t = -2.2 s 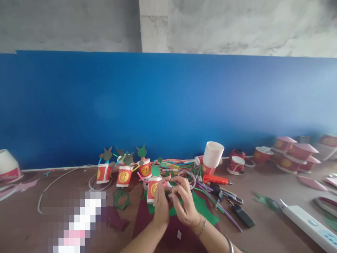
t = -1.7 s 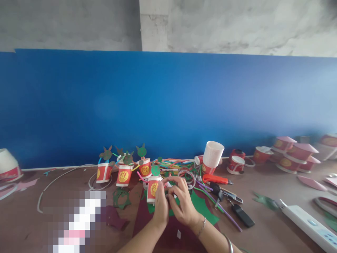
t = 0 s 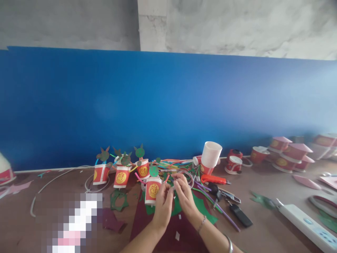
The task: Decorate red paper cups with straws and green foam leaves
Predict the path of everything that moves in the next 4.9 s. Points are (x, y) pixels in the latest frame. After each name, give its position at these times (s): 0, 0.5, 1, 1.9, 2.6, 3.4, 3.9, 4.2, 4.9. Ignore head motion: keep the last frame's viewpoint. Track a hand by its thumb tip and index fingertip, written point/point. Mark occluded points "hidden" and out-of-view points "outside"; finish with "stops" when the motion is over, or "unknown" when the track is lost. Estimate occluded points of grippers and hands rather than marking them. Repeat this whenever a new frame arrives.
small green foam piece: (173, 185) (171, 184) (170, 185) (171, 185) (171, 185) (172, 184) (171, 183) (179, 179) (177, 180)
left hand: (173, 187)/(173, 194) (172, 187)/(173, 191) (171, 187)/(172, 190) (171, 190)/(173, 189) (172, 189)/(173, 191) (169, 184)/(169, 189) (170, 183)/(170, 188) (176, 188)/(176, 194) (155, 191)/(150, 188)
right hand: (175, 181)/(173, 190) (175, 183)/(172, 187) (173, 185)/(169, 186) (174, 184)/(172, 189) (174, 186)/(172, 189) (174, 183)/(174, 188) (173, 182)/(174, 186) (179, 175)/(179, 180) (177, 179)/(176, 178)

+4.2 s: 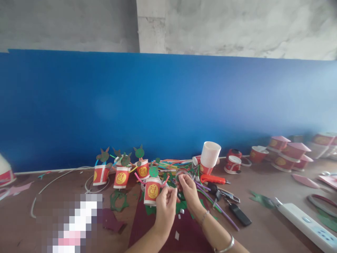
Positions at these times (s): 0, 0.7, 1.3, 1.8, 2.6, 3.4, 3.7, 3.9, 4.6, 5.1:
red paper cup with green foam head and pink straws: (152, 190) (155, 189) (158, 192) (160, 193) (159, 192) (159, 191) (157, 191) (157, 191) (159, 191) (160, 192)
small green foam piece: (178, 179) (176, 180) (179, 174) (178, 174) stops
left hand: (175, 188)/(175, 194) (155, 191)/(149, 189) (161, 193)/(157, 188) (163, 195)/(159, 187) (163, 194)/(159, 186) (163, 194)/(159, 185) (162, 193)/(157, 185) (161, 192)/(156, 185) (163, 194)/(159, 186) (164, 195)/(160, 187)
right hand: (178, 175)/(178, 180) (176, 179)/(175, 178) (182, 174)/(181, 173) (179, 175)/(178, 172) (180, 176)/(177, 173) (179, 176)/(177, 174) (182, 175)/(177, 171) (180, 175)/(177, 172) (179, 175)/(177, 176) (178, 174)/(178, 180)

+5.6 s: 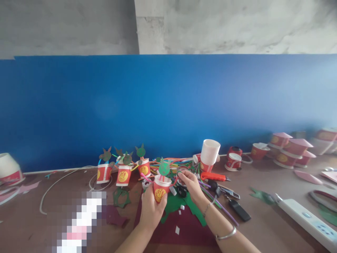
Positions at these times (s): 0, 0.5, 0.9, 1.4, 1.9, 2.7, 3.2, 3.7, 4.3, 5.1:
red paper cup with green foam head and pink straws: (162, 188) (162, 188) (162, 188) (162, 189) (162, 188) (147, 180) (149, 181) (152, 184) stops
small green foam piece: hidden hidden hidden hidden hidden hidden hidden hidden (165, 187) (157, 192)
left hand: (164, 193)/(160, 185) (164, 193)/(161, 185) (164, 193)/(161, 184) (164, 194)/(161, 185) (166, 192)/(161, 184) (149, 180)/(144, 180) (152, 182)/(143, 180) (146, 182)/(140, 178) (162, 192)/(164, 184) (160, 198)/(159, 204)
right hand: (178, 172)/(181, 180) (178, 172)/(180, 179) (177, 173)/(179, 181) (178, 173)/(178, 180) (181, 169)/(177, 175) (168, 190)/(164, 189) (166, 202)/(161, 197) (164, 209)/(159, 203) (170, 186)/(170, 189) (179, 180)/(178, 181)

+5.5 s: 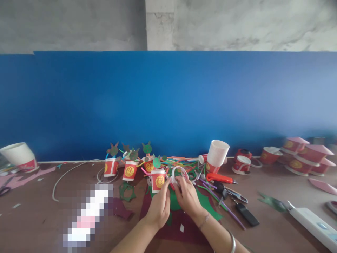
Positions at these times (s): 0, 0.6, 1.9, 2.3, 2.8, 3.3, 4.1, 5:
thin white tape roll: (180, 176) (178, 176) (188, 171) (188, 176) stops
small green foam piece: (170, 181) (171, 184) (166, 186) (165, 186) (159, 187) (167, 190) hidden (167, 186)
left hand: (168, 192)/(171, 178) (170, 193)/(173, 185) (164, 190)/(167, 191) (161, 190)/(167, 191) (159, 192)/(156, 173) (168, 198)/(163, 176) (174, 209)/(174, 204) (165, 186)/(164, 183)
right hand: (176, 183)/(174, 181) (175, 186)/(170, 180) (187, 177)/(182, 172) (177, 188)/(172, 184) (176, 192)/(174, 191) (170, 195)/(170, 184) (182, 181)/(179, 179) (172, 187)/(172, 192)

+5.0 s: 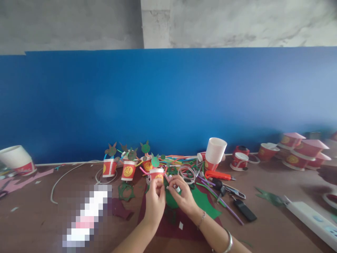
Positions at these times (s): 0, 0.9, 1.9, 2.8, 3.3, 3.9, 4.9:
left hand: (163, 185)/(163, 182) (164, 186)/(164, 184) (167, 187)/(168, 189) (170, 187)/(167, 196) (170, 189)/(167, 199) (167, 187)/(166, 193) (169, 190)/(167, 196)
right hand: (170, 186)/(171, 190) (170, 186)/(170, 189) (171, 187)/(169, 187) (168, 185)/(173, 195) (170, 181)/(175, 192) (172, 184)/(170, 186) (175, 180)/(174, 187)

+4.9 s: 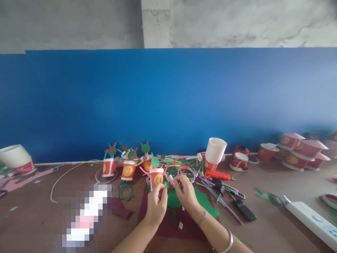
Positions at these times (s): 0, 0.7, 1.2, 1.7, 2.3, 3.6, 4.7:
red paper cup with green foam head and pink straws: (157, 179) (157, 179) (157, 179) (157, 179) (157, 179) (167, 176) (167, 178)
small green foam piece: (166, 186) (165, 184) (165, 182) (164, 182) (147, 176) (142, 175) (147, 172)
left hand: (168, 189)/(167, 196) (166, 187)/(165, 192) (165, 185)/(165, 187) (164, 185)/(165, 189) (155, 181)/(147, 174) (141, 174)/(143, 174) (144, 172)/(145, 173)
right hand: (175, 180)/(174, 186) (171, 186)/(166, 183) (171, 185)/(170, 188) (169, 184)/(167, 179) (170, 181)/(171, 182) (165, 182)/(172, 177) (164, 184)/(171, 180)

